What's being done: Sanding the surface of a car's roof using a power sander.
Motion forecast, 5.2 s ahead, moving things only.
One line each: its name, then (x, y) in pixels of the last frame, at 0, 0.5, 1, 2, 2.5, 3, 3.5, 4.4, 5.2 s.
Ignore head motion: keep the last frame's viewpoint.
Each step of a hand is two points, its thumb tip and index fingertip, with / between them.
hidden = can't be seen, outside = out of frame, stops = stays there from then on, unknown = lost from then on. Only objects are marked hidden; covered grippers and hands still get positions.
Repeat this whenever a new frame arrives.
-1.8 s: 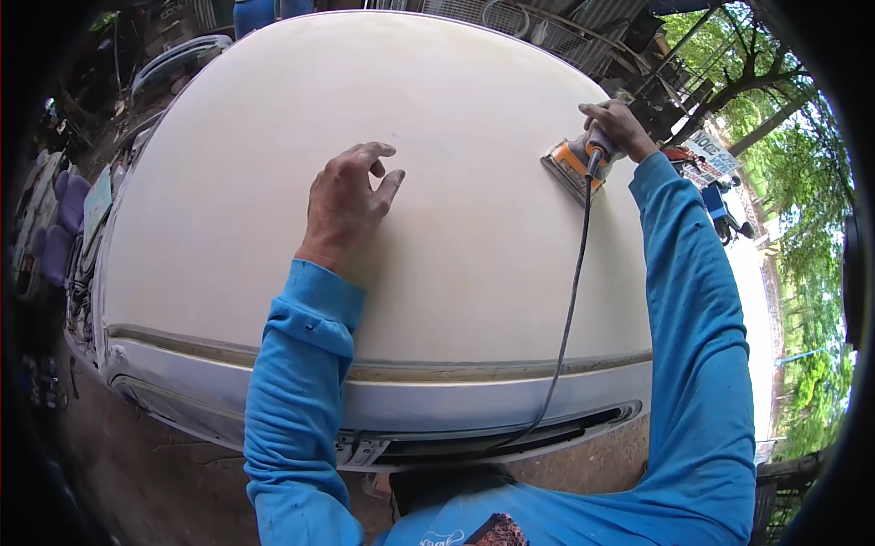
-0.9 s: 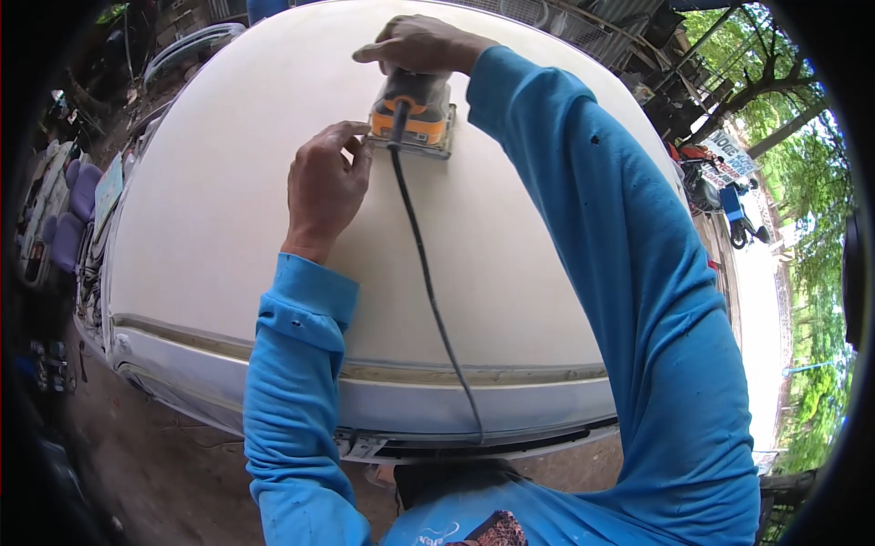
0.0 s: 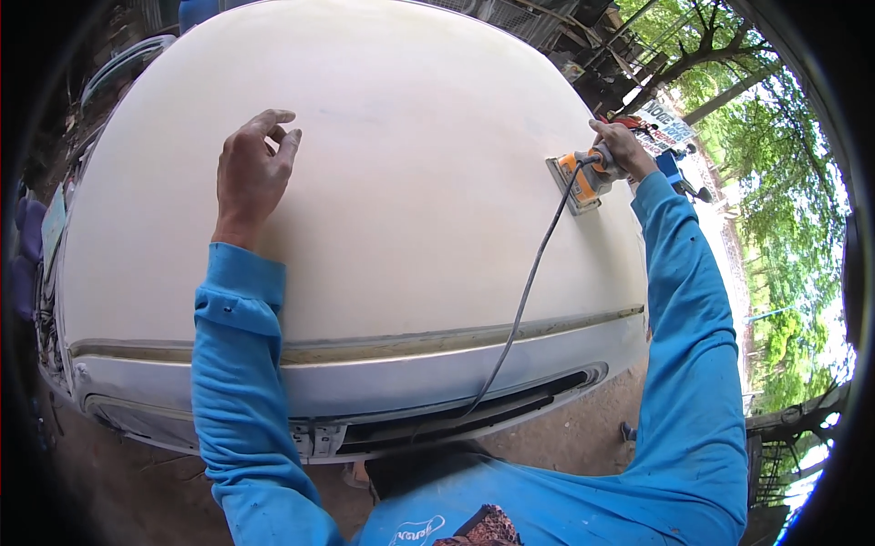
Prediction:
orange and grey power sander: (584, 175) (568, 170) (537, 164) (575, 231) (539, 227) (593, 253) (546, 236) (556, 252) (582, 244)
right hand: (590, 125)/(593, 142) (577, 126)/(562, 108) (525, 110)/(540, 128) (577, 200)/(600, 199) (528, 186)/(563, 186) (603, 217)/(624, 220) (545, 191)/(576, 194) (553, 202)/(576, 223) (592, 182)/(598, 212)

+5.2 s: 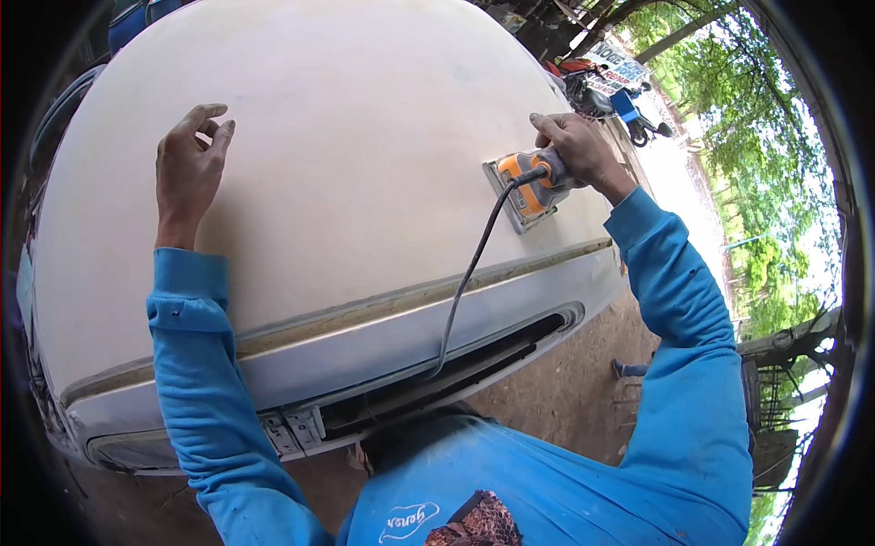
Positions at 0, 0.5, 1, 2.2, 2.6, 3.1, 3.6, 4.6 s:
orange and grey power sander: (530, 182) (479, 155) (537, 166) (481, 183) (436, 200) (361, 263) (348, 251) (491, 179)
right hand: (530, 116)/(543, 147) (466, 85)/(487, 114) (538, 105)/(549, 134) (469, 124)/(498, 148) (411, 143)/(460, 167) (321, 218)/(374, 209) (296, 187)/(348, 188) (482, 109)/(500, 135)

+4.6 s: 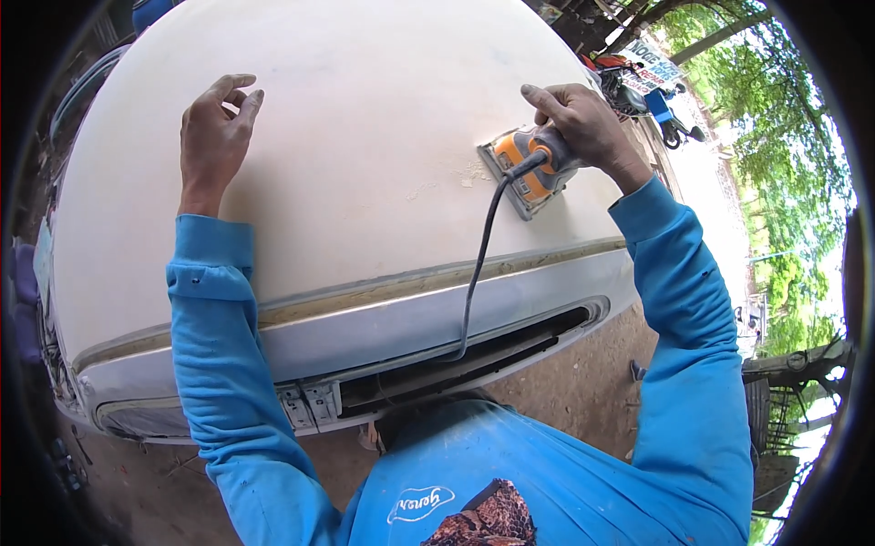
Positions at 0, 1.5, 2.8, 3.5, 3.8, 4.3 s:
orange and grey power sander: (529, 164) (594, 188) (601, 152) (615, 176) (594, 175) (639, 220)
left hand: (257, 92)/(250, 76) (599, 184)/(615, 149) (610, 151)/(620, 117) (622, 176)/(634, 143) (599, 172)/(613, 134) (638, 218)/(656, 194)
right hand: (524, 93)/(540, 122) (594, 261)/(603, 249) (614, 259)/(624, 250) (616, 260)/(626, 251) (614, 259)/(622, 249) (614, 262)/(623, 257)

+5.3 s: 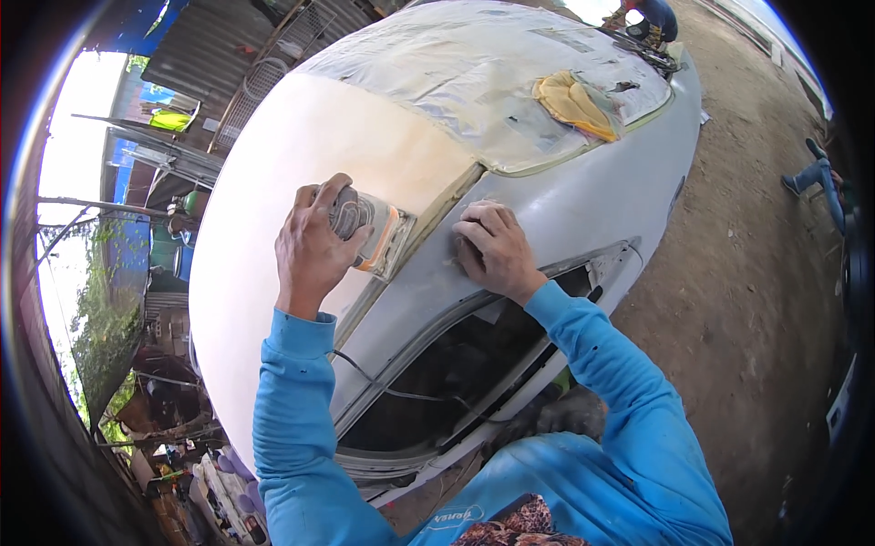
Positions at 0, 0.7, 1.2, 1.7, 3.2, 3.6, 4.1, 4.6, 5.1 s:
orange and grey power sander: (366, 227) (312, 300) (377, 223) (396, 194) (344, 247) (394, 183) (379, 226) (368, 233) (277, 372)
left hand: (362, 230)/(345, 180) (312, 309)/(291, 269) (371, 228)/(362, 179) (395, 201)/(386, 151) (342, 242)/(322, 196) (389, 178)/(372, 130) (373, 227)/(357, 177) (363, 240)/(351, 189) (281, 382)/(257, 352)

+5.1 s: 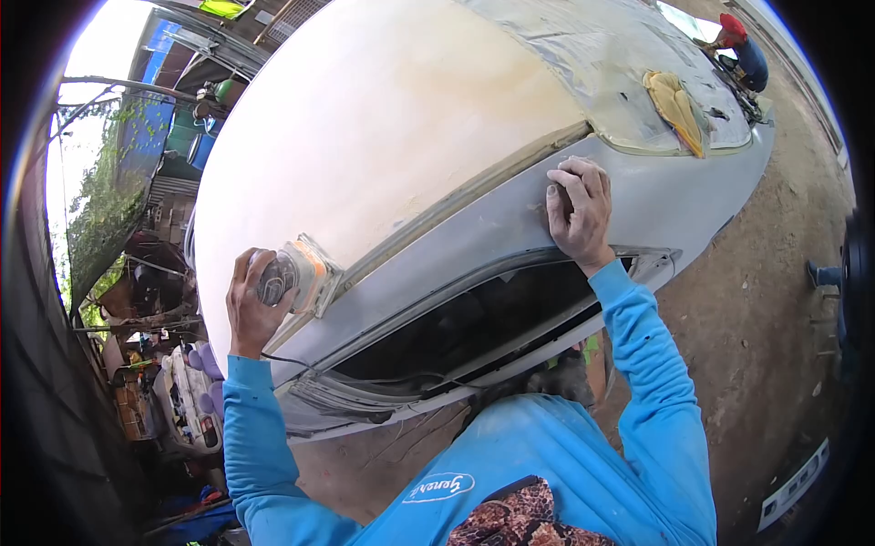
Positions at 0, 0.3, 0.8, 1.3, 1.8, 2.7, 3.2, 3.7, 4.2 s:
orange and grey power sander: (294, 277) (387, 196) (475, 140) (281, 287) (430, 153) (279, 215) (245, 263) (235, 298) (237, 289)
left hand: (295, 289)/(278, 249) (383, 207)/(383, 152) (472, 141)/(482, 86) (277, 297)/(261, 260) (425, 152)/(431, 97) (274, 206)/(251, 174) (236, 259)/(214, 240) (225, 294)/(205, 277) (226, 283)/(207, 268)
right hand: (554, 187)/(554, 173) (553, 186)/(555, 174) (557, 184)/(557, 173) (558, 185)/(556, 172) (558, 186)/(556, 172) (376, 278)/(373, 229) (360, 307)/(336, 255) (343, 333)/(303, 299) (358, 319)/(310, 287)

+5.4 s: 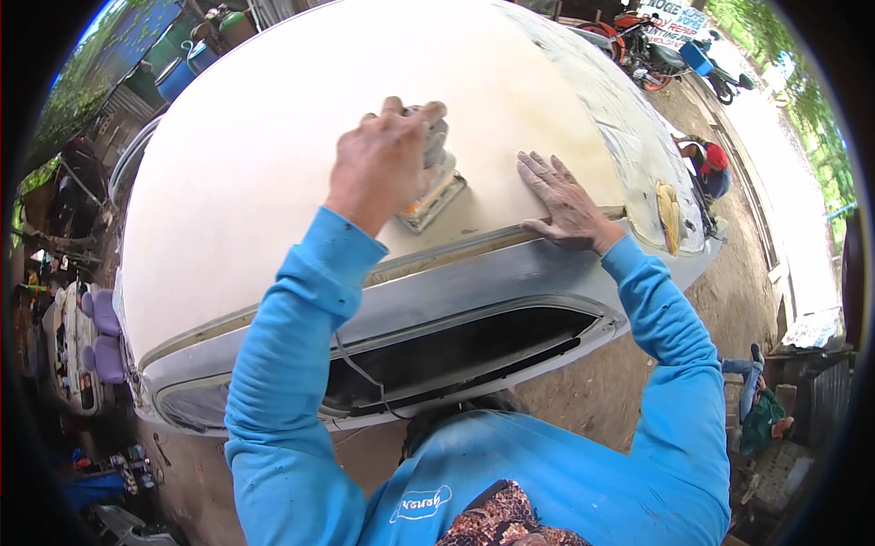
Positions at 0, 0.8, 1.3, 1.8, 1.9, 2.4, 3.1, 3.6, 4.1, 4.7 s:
orange and grey power sander: (428, 175) (442, 176) (455, 196) (452, 156) (455, 149) (448, 179) (423, 165) (403, 121) (486, 116) (468, 152)
left hand: (428, 161)/(430, 110) (250, 193)/(248, 174) (242, 197)/(241, 186) (247, 194)/(246, 183) (247, 195)/(246, 184) (250, 194)/(248, 184) stops
right hand: (519, 223)/(519, 160) (418, 200)/(471, 118) (438, 212)/(480, 137) (434, 169)/(471, 106) (437, 163)/(472, 102) (435, 192)/(457, 129) (408, 180)/(430, 130) (392, 128)/(408, 97) (458, 117)/(479, 95) (448, 157)/(476, 119)

